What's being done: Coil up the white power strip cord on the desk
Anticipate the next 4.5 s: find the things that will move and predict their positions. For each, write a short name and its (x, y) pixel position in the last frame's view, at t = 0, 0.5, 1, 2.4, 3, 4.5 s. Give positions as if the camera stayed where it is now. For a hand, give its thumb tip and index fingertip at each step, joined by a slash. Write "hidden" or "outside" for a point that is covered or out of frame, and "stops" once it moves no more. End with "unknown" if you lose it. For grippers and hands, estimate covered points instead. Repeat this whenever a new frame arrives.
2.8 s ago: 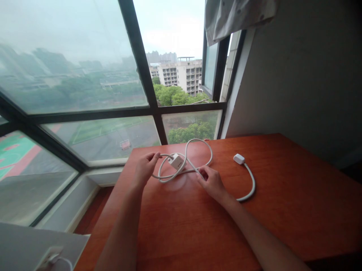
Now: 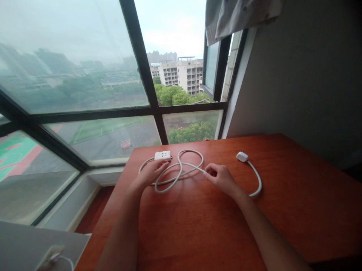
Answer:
white power strip with cord: (181, 167) (184, 164) (189, 173) (182, 176) (183, 178) (185, 177)
left hand: (169, 164)/(170, 166) (168, 154)/(171, 156) (160, 157)/(164, 155) (180, 171)/(179, 169) stops
right hand: (205, 174)/(206, 177) (211, 170)/(213, 172) (252, 177)/(251, 177) (247, 137)/(245, 129) (237, 216)/(226, 217) (267, 170)/(266, 171)

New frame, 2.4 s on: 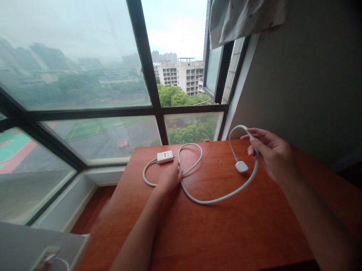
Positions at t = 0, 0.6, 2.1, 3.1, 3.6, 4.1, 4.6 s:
white power strip with cord: (184, 176) (185, 178) (186, 177) (186, 171) (184, 171) (181, 171) (193, 175)
left hand: (182, 171)/(181, 169) (182, 169)/(182, 166) (181, 171)/(181, 167) (169, 162)/(171, 156) (157, 158)/(157, 160) (148, 162)/(148, 160) (160, 163)/(158, 164)
right hand: (250, 139)/(248, 131) (239, 215)/(229, 216) (266, 171)/(265, 172) (223, 171)/(216, 165) (223, 173)/(216, 162) stops

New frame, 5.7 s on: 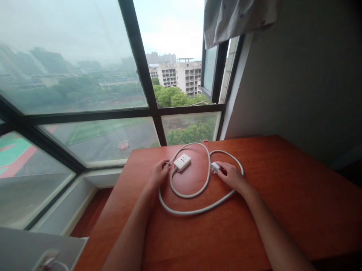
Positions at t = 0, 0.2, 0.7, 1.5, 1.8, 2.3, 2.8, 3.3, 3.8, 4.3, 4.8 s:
left hand: (169, 165)/(171, 162) (159, 164)/(159, 161) (155, 160)/(156, 159) (158, 162)/(159, 161) stops
right hand: (219, 170)/(213, 164) (221, 170)/(216, 163) (236, 160)/(235, 156) (239, 164)/(237, 160) stops

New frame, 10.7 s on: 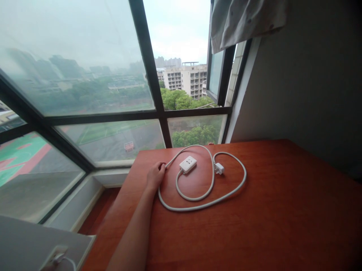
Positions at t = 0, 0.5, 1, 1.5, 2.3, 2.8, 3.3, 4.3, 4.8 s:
left hand: (164, 165)/(166, 164) (164, 165)/(166, 164) (164, 165)/(165, 163) (177, 163)/(179, 160) (167, 157)/(171, 156) (165, 157)/(167, 159) (182, 160)/(181, 161) (215, 179)/(215, 187) (215, 176)/(212, 187)

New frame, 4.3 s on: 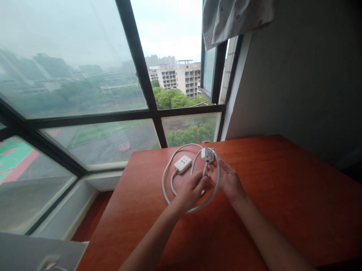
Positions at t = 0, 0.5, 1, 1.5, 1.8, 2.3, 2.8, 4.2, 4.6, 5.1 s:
white power strip with cord: (184, 166) (185, 165) (184, 164) (172, 159) (184, 165) (191, 163) (192, 170) (190, 174) (196, 177) (211, 177)
left hand: (210, 179)/(211, 186) (209, 176)/(207, 186) (157, 155)/(155, 170) (117, 153)/(116, 168) (128, 168)/(123, 187) (157, 183)/(154, 189) (177, 188)/(178, 192) (174, 174)/(178, 178) (177, 169)/(183, 172) (198, 184)/(203, 183)
right hand: (219, 159)/(211, 156) (215, 160)/(209, 155) (200, 176)/(195, 167) (191, 188)/(189, 190) (205, 171)/(201, 170) (207, 166)/(202, 165) (209, 176)/(203, 167) unknown

